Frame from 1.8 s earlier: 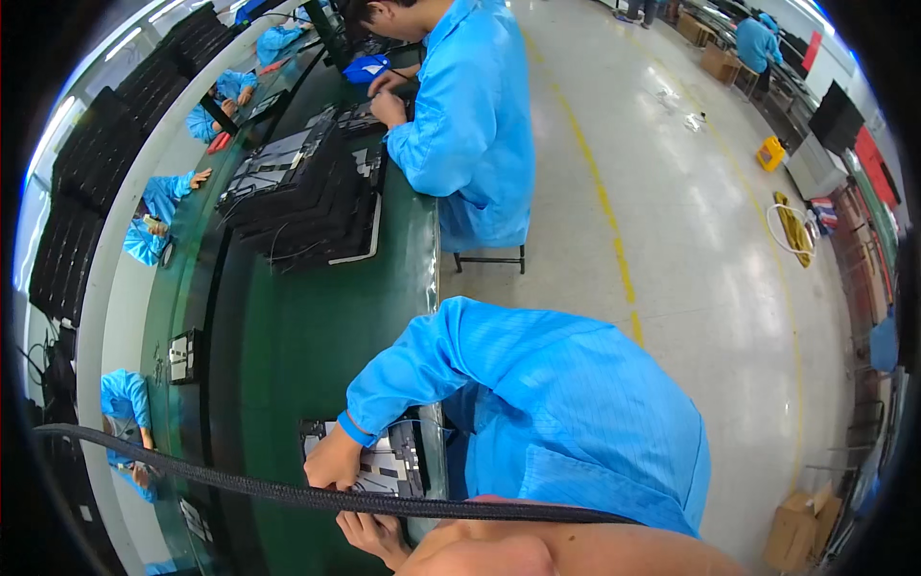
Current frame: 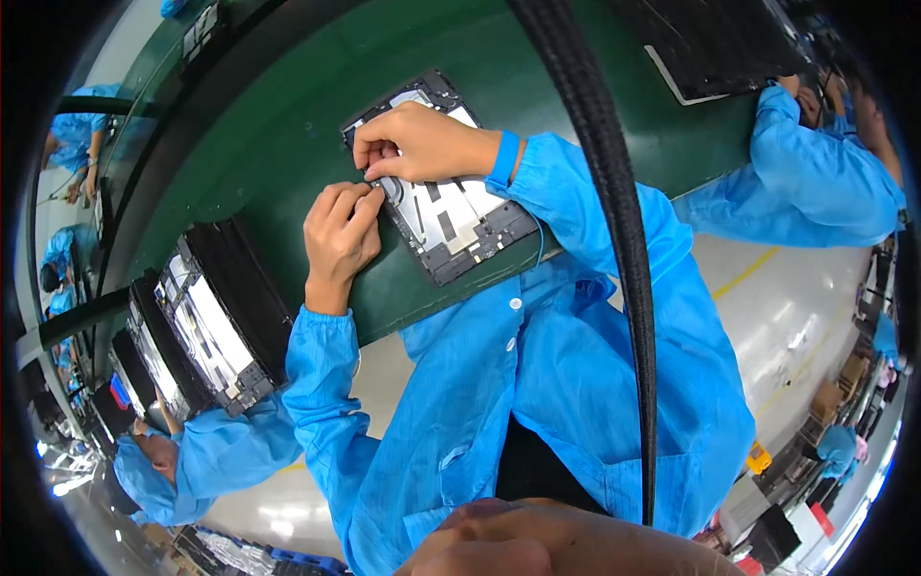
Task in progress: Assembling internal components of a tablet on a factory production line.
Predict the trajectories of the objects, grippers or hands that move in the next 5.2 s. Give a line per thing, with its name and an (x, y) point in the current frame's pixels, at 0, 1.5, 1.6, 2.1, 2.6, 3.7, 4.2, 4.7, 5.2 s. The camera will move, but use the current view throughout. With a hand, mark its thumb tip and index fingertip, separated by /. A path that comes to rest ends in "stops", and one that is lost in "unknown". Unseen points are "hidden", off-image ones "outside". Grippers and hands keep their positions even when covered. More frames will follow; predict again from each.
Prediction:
open tablet chassis with silver plate: (439, 180) (441, 186) (439, 184) (446, 180) (441, 177) (431, 177) (449, 175) (374, 90) (316, 78)
left hand: (369, 206)/(379, 190) (354, 191)/(368, 179) (352, 191)/(366, 177) (348, 185)/(361, 169) (355, 188)/(368, 169) (364, 188)/(369, 165) (485, 294)/(485, 251) (433, 143)/(448, 124) (327, 56)/(336, 40)
right hand: (372, 178)/(365, 165) (364, 172)/(352, 153) (363, 169)/(348, 150) (361, 154)/(350, 138) (359, 150)/(339, 141) (360, 157)/(356, 144) (342, 194)/(303, 173) (577, 544)/(459, 528) (643, 514)/(489, 465)

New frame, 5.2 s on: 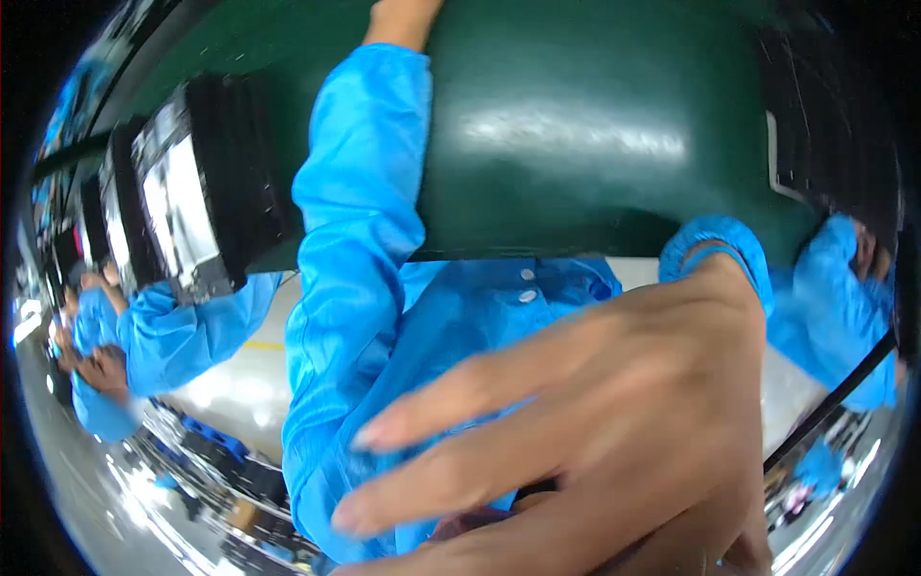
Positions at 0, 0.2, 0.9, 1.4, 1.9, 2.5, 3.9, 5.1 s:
open tablet chassis with silver plate: (176, 199) (176, 199) (189, 197) (172, 192) (383, 92) (552, 132) (549, 138) (547, 145)
left hand: outside outside (211, 286)/(215, 288) (224, 225)/(226, 230) (403, 234)/(412, 221) (471, 10)/(483, 6) (456, 111)/(488, 20) (472, 111)/(491, 28)
right hand: outside/(492, 503) (570, 499)/(458, 378) (190, 84)/(200, 64) (170, 120)/(177, 81) outside (571, 17)/(567, 11) (546, 70)/(551, 62) (530, 69)/(523, 43)

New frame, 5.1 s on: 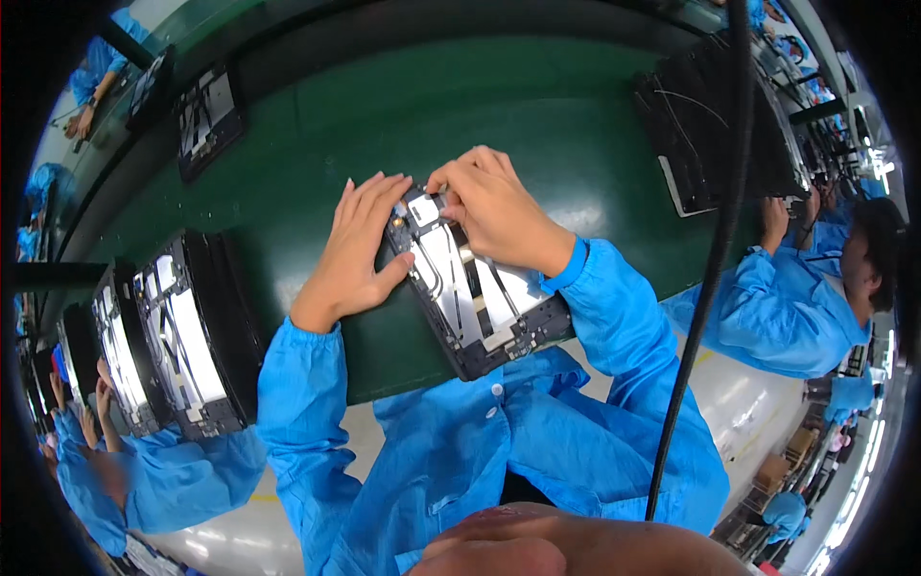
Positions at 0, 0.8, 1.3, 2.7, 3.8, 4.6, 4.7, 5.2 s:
left hand: (409, 260)/(409, 182) (394, 264)/(408, 180) (398, 263)/(406, 179) (397, 248)/(408, 184) (400, 246)/(402, 182) (406, 253)/(405, 184) (404, 255)/(404, 183) (392, 284)/(398, 261)
right hand: (447, 211)/(436, 191) (455, 183)/(449, 173) (451, 191)/(444, 182) (475, 211)/(464, 206) (465, 193)/(446, 185) (452, 182)/(448, 177) (458, 185)/(454, 180) (485, 219)/(488, 210)

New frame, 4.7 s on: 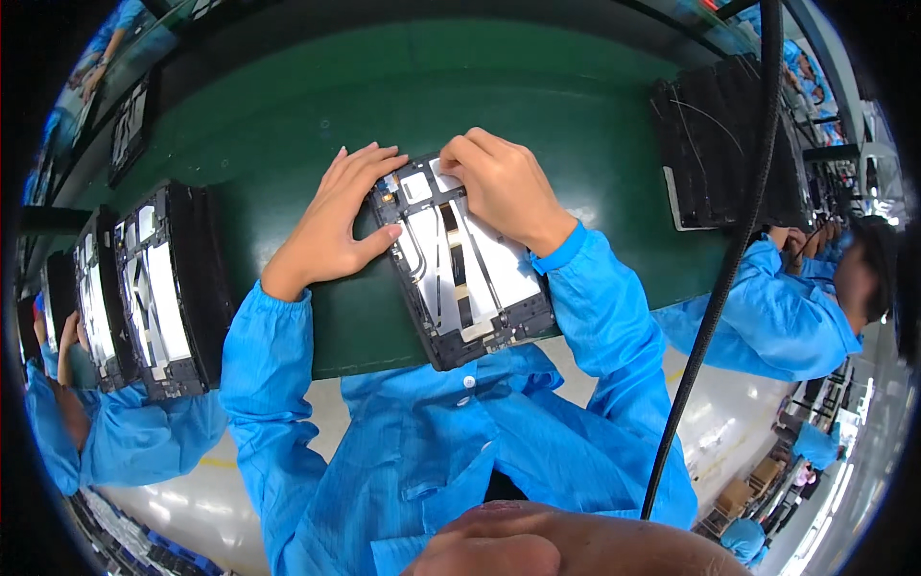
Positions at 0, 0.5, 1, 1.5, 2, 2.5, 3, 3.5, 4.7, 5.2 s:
left hand: (392, 233)/(402, 159) (375, 261)/(385, 238) (397, 266)/(396, 234) (408, 270)/(394, 230) (402, 260)/(393, 225) (395, 228)/(422, 213) (407, 225)/(456, 212) (416, 235)/(466, 194) (423, 234)/(473, 193) (435, 226)/(487, 183)
right hand: (457, 168)/(453, 162) (480, 206)/(485, 197) (490, 218)/(493, 212) (481, 208)/(483, 201) (470, 194)/(470, 183) (467, 181)/(462, 166) (475, 183)/(477, 173) (485, 171)/(486, 162) (491, 170)/(494, 165) (494, 158)/(487, 141)

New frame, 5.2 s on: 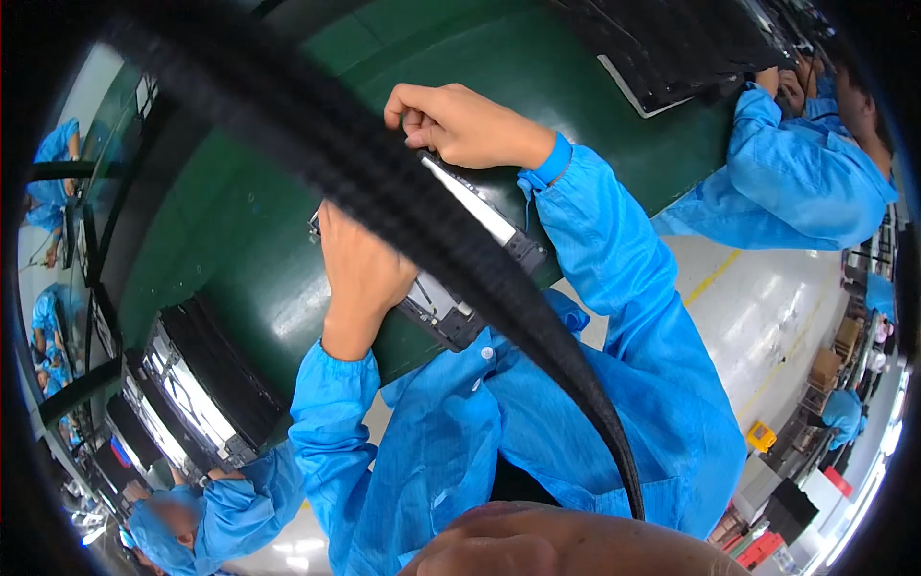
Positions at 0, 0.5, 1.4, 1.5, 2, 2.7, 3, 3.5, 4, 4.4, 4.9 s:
left hand: (388, 228)/(414, 165) (390, 231)/(408, 171) (389, 230)/(408, 178) (390, 230)/(409, 177) (388, 233)/(407, 181) stops
right hand: (412, 137)/(396, 125) (384, 149)/(379, 126) (378, 152)/(377, 149) (380, 149)/(378, 148) (383, 149)/(378, 152) (370, 132)/(357, 112) (379, 143)/(373, 123) (384, 151)/(377, 144) (396, 141)/(378, 136) (398, 146)/(373, 126) (372, 164)/(359, 157)

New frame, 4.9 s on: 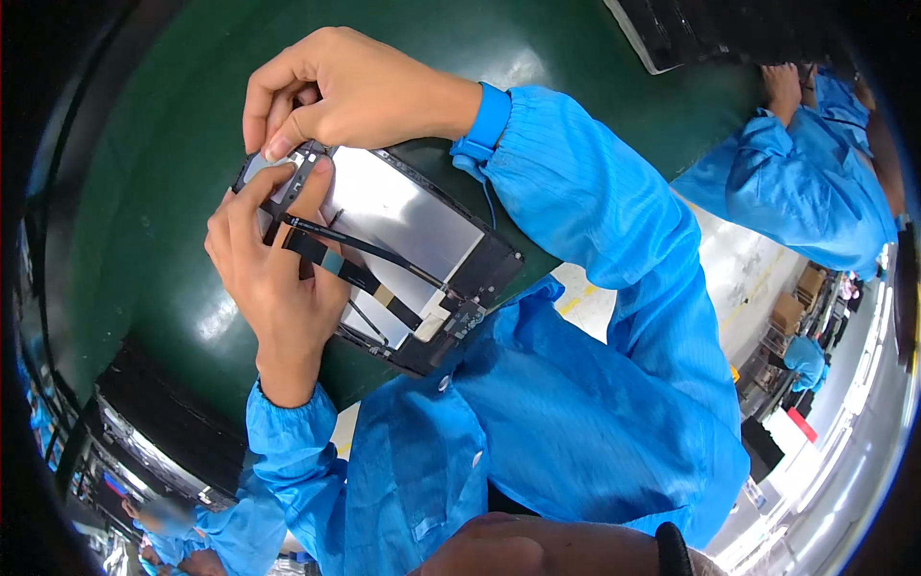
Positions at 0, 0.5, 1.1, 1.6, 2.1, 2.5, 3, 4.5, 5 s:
left hand: (309, 229)/(324, 169) (300, 227)/(317, 164) (298, 229)/(312, 165) (298, 227)/(312, 161) (296, 225)/(309, 161) (294, 230)/(310, 170) (313, 231)/(323, 165) (295, 212)/(311, 159) (301, 219)/(308, 163)
right hand: (276, 149)/(258, 143) (271, 155)/(258, 153) (269, 155)/(256, 156) (328, 140)/(240, 117) (325, 148)/(251, 125) (319, 157)/(257, 123) (318, 145)/(262, 124) (268, 160)/(259, 120) (267, 164)/(260, 124)

